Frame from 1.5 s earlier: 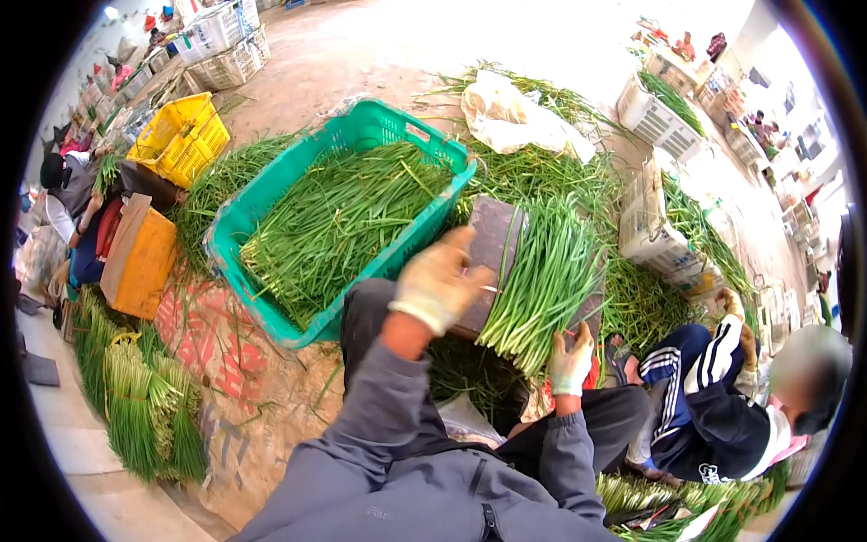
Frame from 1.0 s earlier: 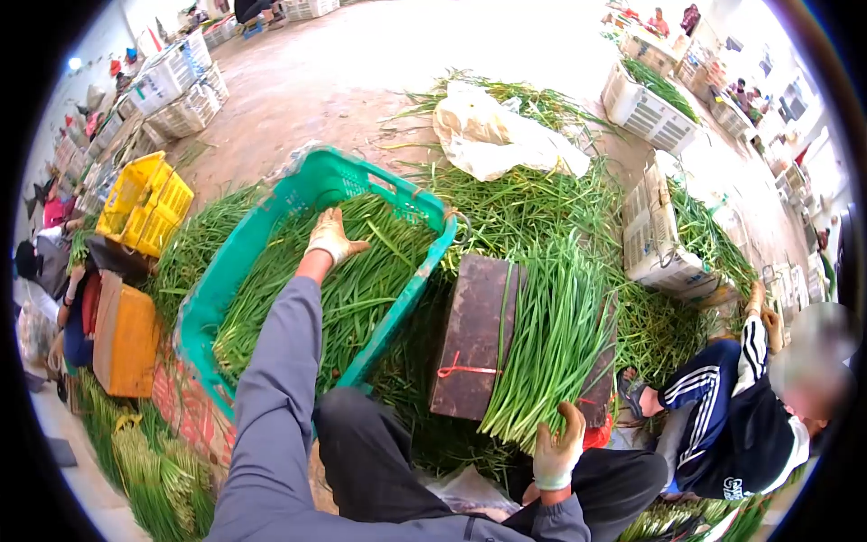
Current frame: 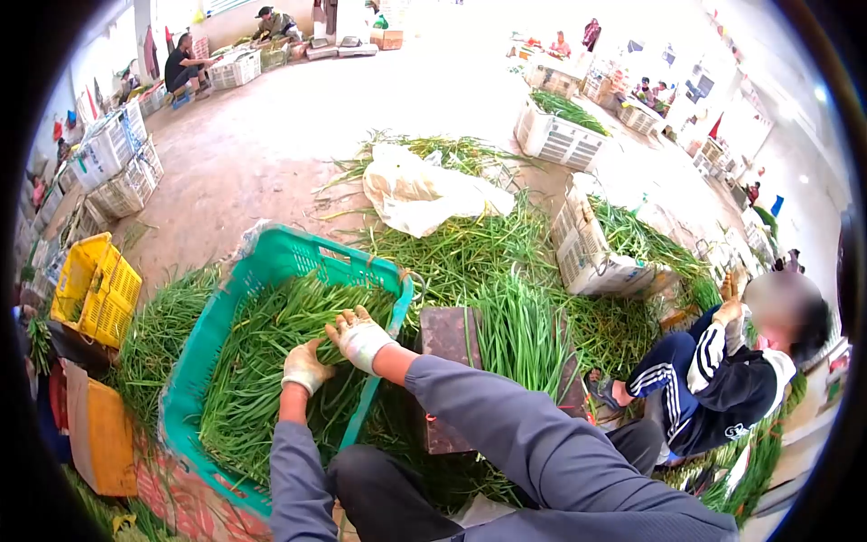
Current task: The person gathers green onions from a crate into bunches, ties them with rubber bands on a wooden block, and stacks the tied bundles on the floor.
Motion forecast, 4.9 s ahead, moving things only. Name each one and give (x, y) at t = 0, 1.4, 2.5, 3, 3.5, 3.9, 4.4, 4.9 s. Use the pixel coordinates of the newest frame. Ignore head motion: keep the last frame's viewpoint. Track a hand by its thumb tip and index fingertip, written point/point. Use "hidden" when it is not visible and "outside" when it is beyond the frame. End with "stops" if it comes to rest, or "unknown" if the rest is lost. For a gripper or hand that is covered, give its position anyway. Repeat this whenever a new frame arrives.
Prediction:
handful of green onions: (318, 322) (282, 401) (248, 442) (284, 415) (492, 344) (484, 399) (500, 404) (488, 397)
left hand: (334, 372)/(317, 340) (301, 404)/(311, 393) (250, 444)/(251, 433) (373, 479)/(361, 459) (491, 456)/(467, 429) (475, 496)/(441, 485) (441, 439)/(426, 419) (445, 465)/(441, 440)
right hand: (344, 344)/(328, 323) (304, 408)/(321, 376) (341, 360)/(340, 348) (342, 471)/(308, 404) (502, 421)/(486, 391) (467, 414)/(461, 395) (494, 459)/(484, 442) (483, 454)/(477, 435)

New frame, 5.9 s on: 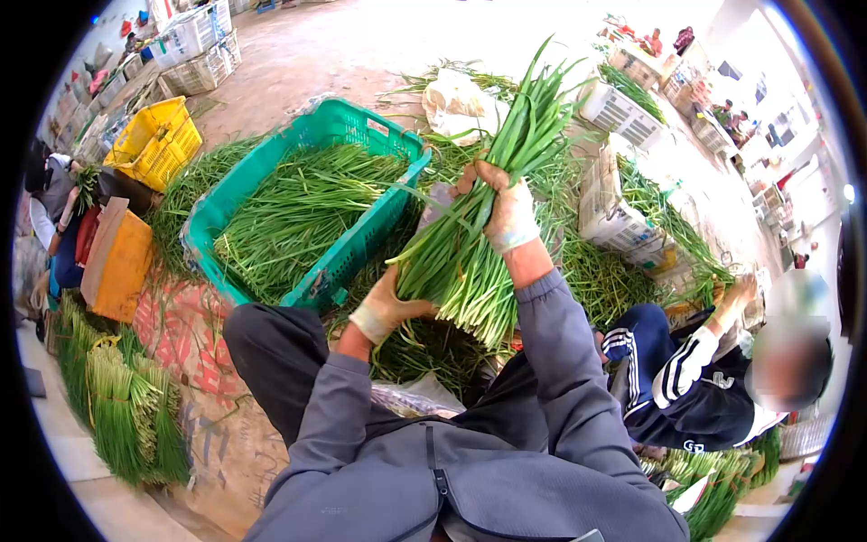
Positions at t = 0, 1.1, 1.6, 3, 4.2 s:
handful of green onions: (481, 196) (446, 192) (498, 177) (345, 222) (276, 227)
left hand: (424, 295)/(421, 250) (386, 249)/(386, 237) (376, 287)/(337, 253) (375, 232)/(370, 205) (234, 205)/(246, 203)
right hand: (481, 165)/(479, 161) (431, 185)/(429, 184) (489, 157)/(479, 157) (383, 250)/(381, 245) (315, 244)/(314, 244)

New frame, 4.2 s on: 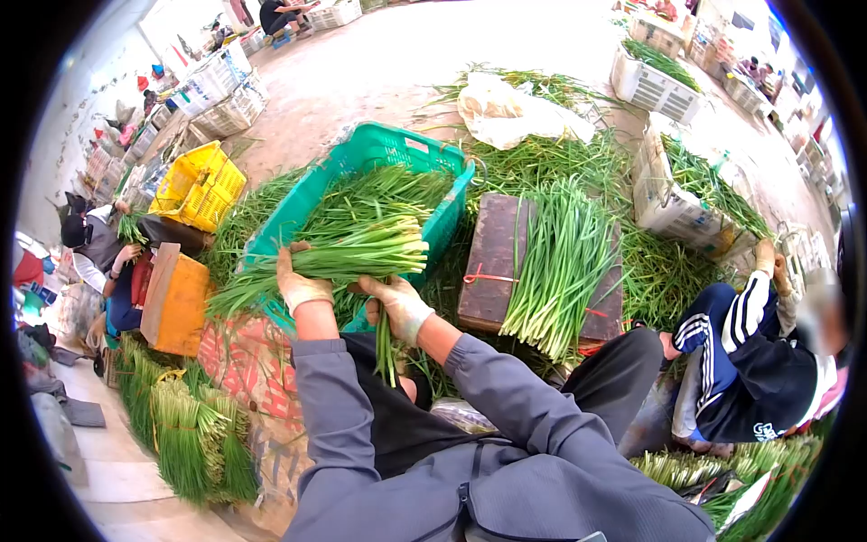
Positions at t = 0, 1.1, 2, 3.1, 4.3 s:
handful of green onions: (325, 264) (319, 261) (302, 263) (289, 277) (276, 283)
left hand: (280, 249)/(291, 246) (266, 256)/(278, 251) (273, 246)/(284, 236) (258, 259)/(263, 241) (241, 267)/(247, 254)
right hand: (365, 280)/(365, 279) (382, 267)/(385, 264) (393, 276)/(399, 258) (402, 286)/(407, 280) (418, 289)/(421, 284)

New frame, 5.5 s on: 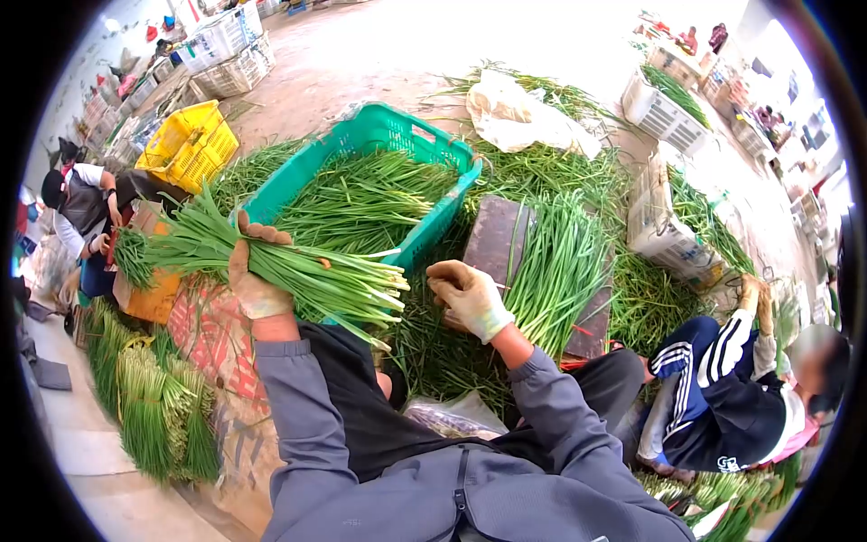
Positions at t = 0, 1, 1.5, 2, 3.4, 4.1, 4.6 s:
handful of green onions: (271, 260) (291, 252) (301, 260) (279, 266) (267, 261) (298, 257) (303, 260)
left hand: (240, 247)/(244, 214) (281, 238)/(288, 202) (283, 238)/(287, 204) (238, 237)/(245, 215) (224, 243)/(232, 229) (257, 238)/(269, 234) (271, 236)/(282, 235)
right hand: (436, 282)/(432, 271) (370, 279)/(368, 270) (454, 249)/(447, 241) (465, 350)/(457, 334) (445, 377)/(454, 373) (374, 332)/(387, 310) (356, 307)/(360, 320)

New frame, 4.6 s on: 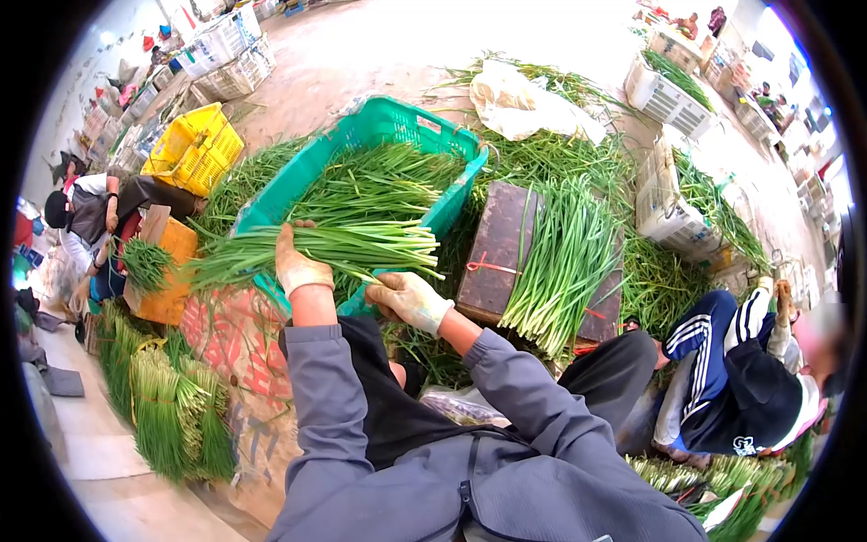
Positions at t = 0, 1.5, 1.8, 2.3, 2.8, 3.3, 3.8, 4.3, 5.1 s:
handful of green onions: (314, 249) (312, 246) (324, 247) (322, 245) (291, 252) (305, 249) (279, 255) (342, 258) (372, 223)
left hand: (282, 227)/(293, 225) (270, 223)/(279, 222) (284, 217)/(294, 216) (295, 214)/(300, 211) (254, 226)/(261, 225) (266, 224)/(274, 222) (242, 232)/(253, 234) (324, 219)/(329, 215) (400, 220)/(396, 216)
right hand: (369, 292)/(373, 305) (448, 340)/(453, 335) (423, 264)/(425, 250) (407, 276)/(409, 265) (457, 332)/(459, 330) (443, 304)/(444, 283) (499, 273)/(491, 275) (427, 251)/(423, 225) (405, 309)/(427, 252)

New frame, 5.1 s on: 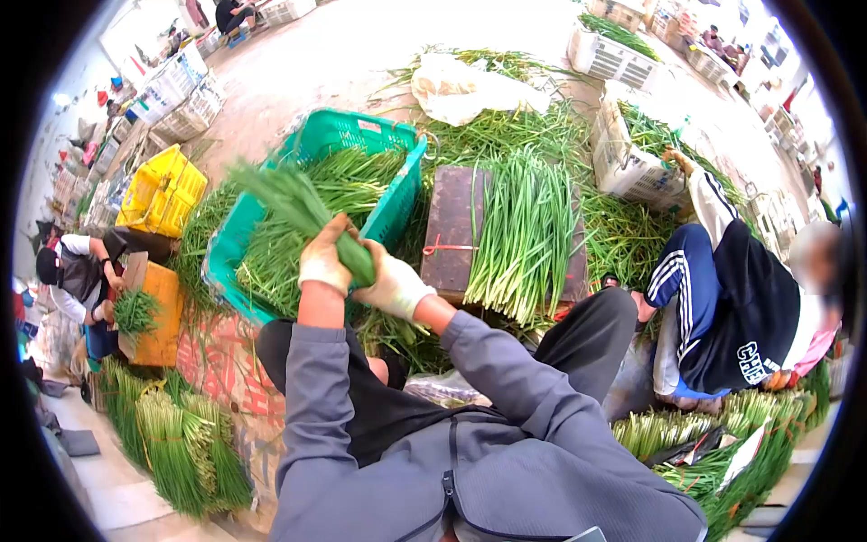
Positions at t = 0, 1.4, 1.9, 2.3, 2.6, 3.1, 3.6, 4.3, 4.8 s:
handful of green onions: (314, 224) (593, 212) hidden hidden hidden hidden hidden hidden hidden
red tie string: (449, 248) (449, 248) (449, 248) (449, 248) (449, 248) (449, 248) (449, 248) (466, 242) (469, 242)
left hand: (340, 217)/(337, 213) (484, 257)/(466, 250) (531, 252)/(483, 241) (535, 279)/(492, 239) (530, 278)/(486, 244) (544, 272)/(495, 238) (534, 273)/(486, 235) (530, 285)/(493, 240) (528, 288)/(491, 243)
right hand: (357, 296)/(370, 241) (575, 229)/(582, 221) (534, 243)/(547, 251) (571, 275)/(578, 279) (546, 294)/(560, 295) (533, 292)/(537, 289) (526, 286)/(523, 284) (553, 297)/(556, 297) (542, 235)/(547, 233)

